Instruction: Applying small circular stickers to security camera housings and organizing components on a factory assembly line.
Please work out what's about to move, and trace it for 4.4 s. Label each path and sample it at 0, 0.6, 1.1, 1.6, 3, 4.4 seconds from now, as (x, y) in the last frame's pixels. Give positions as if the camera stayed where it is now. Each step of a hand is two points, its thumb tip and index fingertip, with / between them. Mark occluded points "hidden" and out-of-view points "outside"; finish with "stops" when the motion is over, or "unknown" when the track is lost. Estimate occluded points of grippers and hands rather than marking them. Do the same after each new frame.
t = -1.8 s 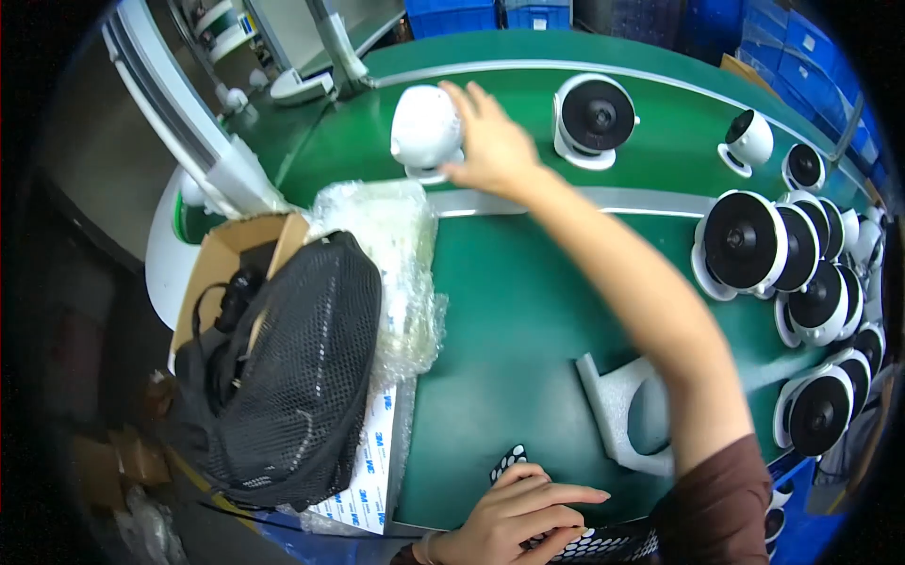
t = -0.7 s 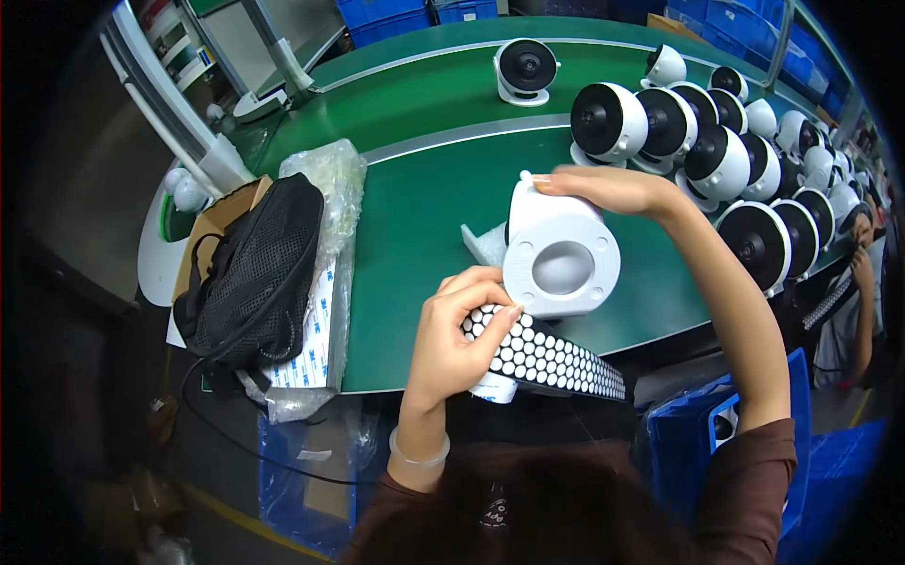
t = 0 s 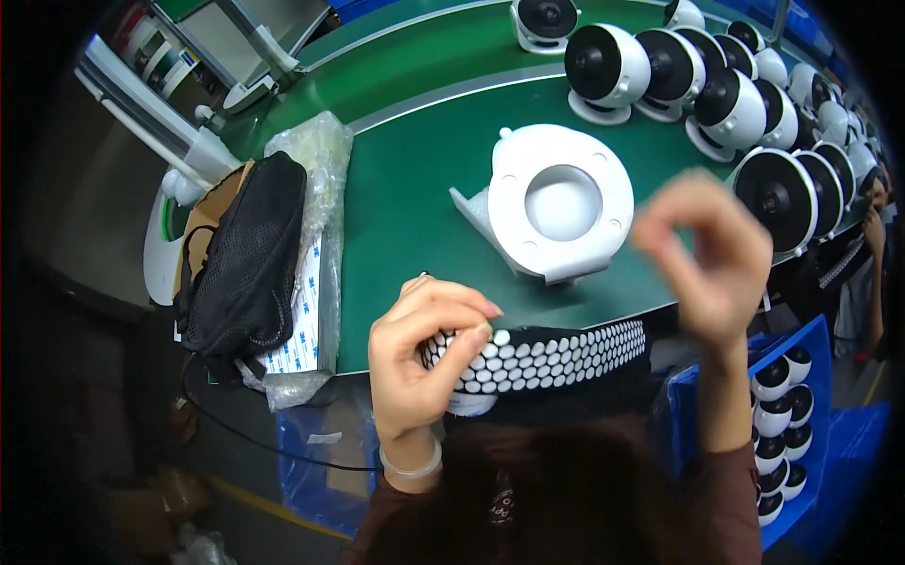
black strip of round white-backed stickers: (534, 359) (563, 367) (557, 363) (561, 337) (547, 365) (573, 336)
left hand: (486, 329)/(487, 328) (539, 362)/(544, 339) (532, 356)/(532, 334) (543, 313)/(535, 298) (507, 344)/(513, 331) (545, 315)/(541, 309)
right hand: (611, 270)/(612, 208) (582, 345)/(590, 330) (577, 339)/(586, 327) (590, 263)/(590, 250) (580, 355)/(575, 330) (642, 244)/(643, 238)

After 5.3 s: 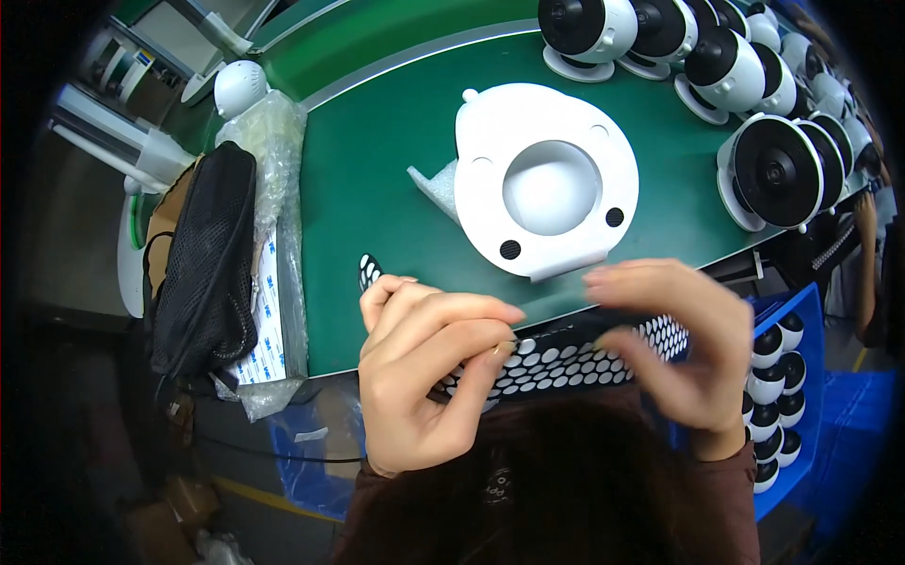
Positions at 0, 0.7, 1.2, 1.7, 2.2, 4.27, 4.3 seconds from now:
black strip of round white-backed stickers: (544, 362) (540, 356) (542, 346) (551, 328) (549, 323) (529, 361) (529, 360)
left hand: (485, 345)/(493, 335) (512, 322)/(518, 322) (514, 310)/(516, 312) (493, 288)/(491, 286) (509, 283)/(503, 282) (478, 348)/(494, 332) (487, 346)/(503, 330)
right hand: (616, 311)/(613, 282) (574, 325)/(575, 313) (575, 314)/(574, 300) (661, 175)/(658, 169) (617, 130)/(620, 133) (580, 349)/(561, 320) (579, 347)/(562, 320)

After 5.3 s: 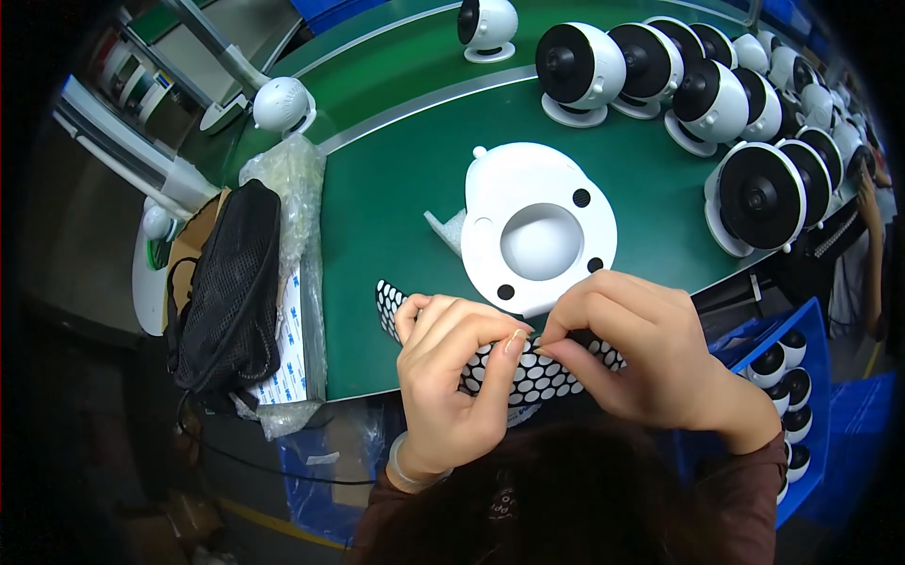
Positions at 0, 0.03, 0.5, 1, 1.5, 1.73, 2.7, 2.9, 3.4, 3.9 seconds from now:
white round camera housing with black face: (540, 227) (540, 227) (543, 224) (537, 226) (540, 225) (540, 225) (434, 112) (317, 73) (359, 83) (367, 73)
white round camera housing with black face: (283, 106) (283, 106) (283, 106) (283, 106) (283, 106) (283, 106) (283, 106) (283, 106) (283, 106) (375, 27)
black strip of round white-backed stickers: (534, 373) (534, 372) (529, 349) (534, 348) (537, 350) (538, 351) (459, 361) (450, 356) (449, 353) (449, 348)
left hand: (514, 334)/(516, 342) (513, 334)/(516, 341) (507, 313)/(502, 313) (520, 316)/(512, 313) unknown
right hand: (559, 348)/(562, 335) (559, 348)/(562, 335) (543, 228)/(548, 214) (529, 208)/(537, 200) (530, 211)/(540, 201) (530, 216)/(538, 208) (360, 52)/(392, 61) (304, 74)/(308, 68) (408, 103)/(386, 107) (438, 57)/(431, 0)

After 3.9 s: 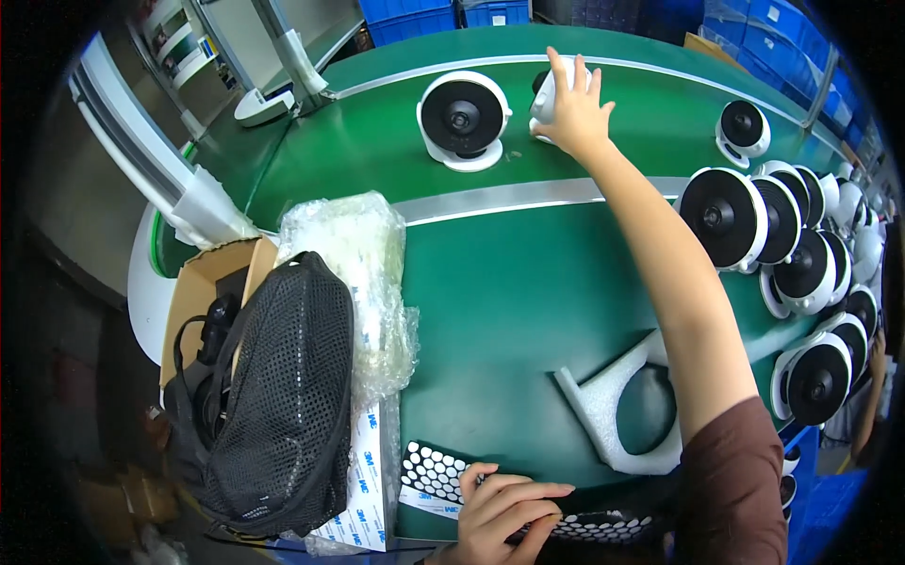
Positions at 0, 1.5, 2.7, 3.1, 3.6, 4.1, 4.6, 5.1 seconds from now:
white round camera housing with black face: (557, 99) (691, 419) stops
black strip of round white-backed stickers: (563, 520) (645, 553) (646, 529) (656, 521) (654, 524) (642, 550) (654, 549) (656, 549)
left hand: (557, 510)/(554, 515) (626, 550)/(627, 543) (635, 510)/(640, 506) (641, 507)/(652, 502) (635, 511)/(645, 506) (610, 542)/(636, 533) (642, 530)/(651, 533) unknown
right hand: (548, 126)/(563, 57) (668, 540)/(672, 527) (711, 487)/(718, 479) (692, 463)/(694, 458) (707, 447)/(720, 433) (659, 538)/(662, 532) (669, 534)/(682, 531) (675, 526)/(691, 525)

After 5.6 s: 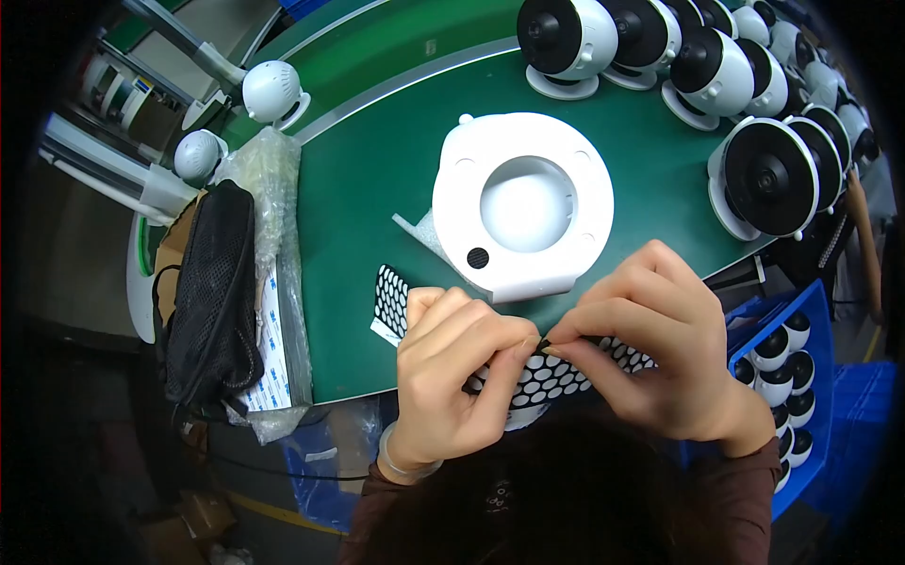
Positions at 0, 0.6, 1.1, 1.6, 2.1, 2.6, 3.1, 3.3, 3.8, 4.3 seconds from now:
white round camera housing with black face: (523, 205) (523, 205) (525, 205) (518, 209) (504, 210) (504, 210) (504, 210) (504, 210) (507, 208) (515, 207)
black strip of round white-backed stickers: (542, 377) (543, 353) (545, 353) (538, 354) (533, 383) (553, 389) (554, 385) (552, 385) (545, 345) (547, 339)
left hand: (523, 341)/(525, 344) (522, 329)/(521, 318) (527, 331)/(524, 323) (521, 337)/(519, 328) (472, 362)/(479, 355) (531, 360)/(534, 358) (530, 352)/(533, 351) (522, 352)/(529, 351) (502, 323)/(503, 319) (516, 320)/(513, 317)
right hand: (573, 348)/(575, 340) (603, 244)/(607, 240) (602, 239)/(609, 235) (594, 231)/(611, 201) (610, 267)/(599, 274) (574, 364)/(576, 352) (571, 356)/(580, 345) (571, 356)/(577, 347) (605, 157)/(605, 156) (593, 162)/(599, 161)

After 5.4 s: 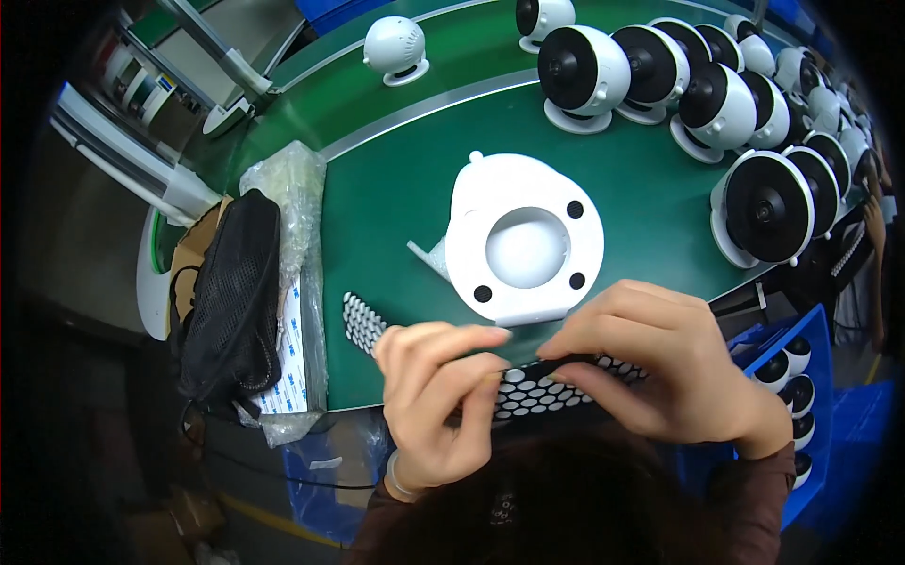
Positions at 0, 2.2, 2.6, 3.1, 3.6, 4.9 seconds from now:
white round camera housing with black face: (523, 239) (523, 239) (523, 239) (521, 230) (524, 229) (410, 53)
black strip of round white-backed stickers: (526, 391) (536, 385) (537, 385) (536, 349) (536, 352) (478, 336)
left hand: (497, 369)/(500, 363) (515, 348)/(514, 353) (519, 343)/(517, 349) (506, 330)/(501, 323) (509, 328)/(506, 322) (478, 345)/(471, 339)
right hand: (576, 375)/(565, 344) (569, 362)/(563, 350) (568, 354)/(564, 344) (545, 202)/(553, 190) (529, 195)/(541, 187) (451, 69)/(440, 70)

